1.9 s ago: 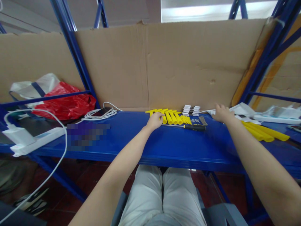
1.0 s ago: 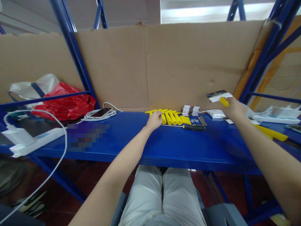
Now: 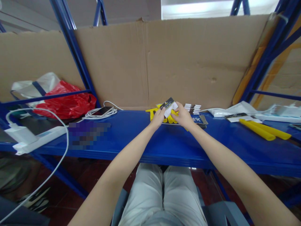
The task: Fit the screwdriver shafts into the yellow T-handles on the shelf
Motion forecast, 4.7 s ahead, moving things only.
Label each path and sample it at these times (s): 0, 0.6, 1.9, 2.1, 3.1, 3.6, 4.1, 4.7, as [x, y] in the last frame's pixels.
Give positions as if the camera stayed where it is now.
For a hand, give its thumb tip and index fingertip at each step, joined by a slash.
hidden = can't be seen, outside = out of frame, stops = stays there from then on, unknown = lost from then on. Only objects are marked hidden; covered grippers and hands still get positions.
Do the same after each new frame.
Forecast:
yellow T-shaped scraper handle: [172, 112] [166, 117] [157, 119] stops
black and white packaging card: [169, 107] [163, 112] [192, 103] [195, 106] [203, 100] [207, 114] stops
right hand: [171, 113]/[173, 101] [169, 111]/[172, 113] [200, 102]/[203, 101] [204, 105]/[206, 103] [211, 102]/[208, 100] [209, 117]/[206, 117] [206, 116]/[206, 118] [201, 123]/[204, 123]

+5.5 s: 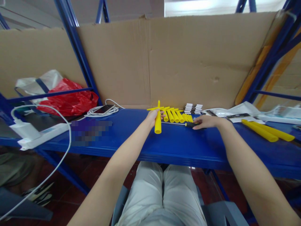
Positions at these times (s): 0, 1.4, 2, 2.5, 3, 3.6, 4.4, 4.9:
black-handled screwdriver: [191, 124] [205, 106] [204, 108] [203, 108] [203, 108] stops
right hand: [193, 128]/[194, 125] [208, 108]/[207, 105] [207, 110]/[205, 107] [206, 110]/[204, 107] [207, 110]/[205, 107] [208, 113]/[206, 110] stops

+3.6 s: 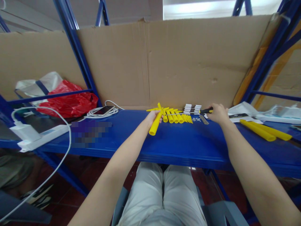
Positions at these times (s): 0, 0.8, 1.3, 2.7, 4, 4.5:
right hand: [207, 113]/[205, 110] [206, 113]/[204, 110] [207, 113]/[204, 110] [204, 115]/[204, 113] [202, 117]/[202, 113] [203, 117]/[204, 112]

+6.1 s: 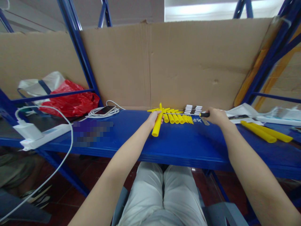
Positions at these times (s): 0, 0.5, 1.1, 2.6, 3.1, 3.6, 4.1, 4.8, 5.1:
right hand: [203, 116]/[204, 113] [203, 115]/[202, 113] [204, 115]/[204, 112] [204, 121]/[203, 118] [204, 119]/[204, 116] [204, 119]/[203, 118] [203, 120]/[202, 117] [204, 121]/[204, 119] [204, 122]/[204, 122]

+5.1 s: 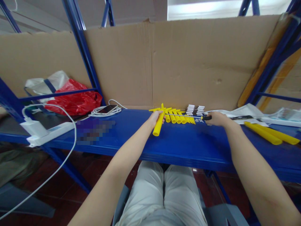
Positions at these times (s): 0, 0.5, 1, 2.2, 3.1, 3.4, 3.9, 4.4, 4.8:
yellow T-shaped scraper handle: [159, 123] [159, 124] [159, 123] [163, 126] [167, 129] [167, 129] [164, 125] stops
black-handled screwdriver: [206, 118] [206, 119] [206, 119] [192, 126] stops
small yellow clamp plate: hidden hidden hidden [187, 118] [186, 120] [186, 120] [193, 119] stops
left hand: [162, 111]/[166, 112] [163, 111]/[166, 112] [163, 112]/[166, 112] [170, 114]/[173, 116] [176, 117]/[177, 123] [176, 117]/[177, 123] [170, 111]/[173, 113] [171, 112]/[174, 115] [172, 112]/[175, 115]
right hand: [207, 122]/[206, 122] [206, 122]/[206, 122] [206, 122]/[206, 120] [181, 120]/[179, 117] [181, 120]/[180, 122] [181, 119]/[180, 121] [202, 116]/[201, 119] [204, 122]/[205, 124] [204, 118]/[203, 120]

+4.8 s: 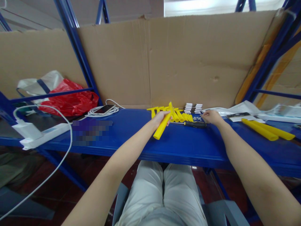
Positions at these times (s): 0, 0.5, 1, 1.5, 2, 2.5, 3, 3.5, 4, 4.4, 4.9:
yellow T-shaped scraper handle: [163, 125] [178, 123] [193, 121] [161, 118] [157, 121] [156, 123] stops
black-handled screwdriver: [190, 124] [190, 124] [190, 124] [190, 124] [190, 124] [189, 124] [196, 114] [202, 109] [202, 109] stops
right hand: [202, 116]/[201, 118] [202, 115]/[201, 116] [204, 114]/[202, 116] [198, 118]/[197, 121] [195, 118]/[194, 122] [192, 127]/[193, 126] [200, 116]/[198, 112] [205, 111]/[201, 108] [205, 112]/[201, 109] stops

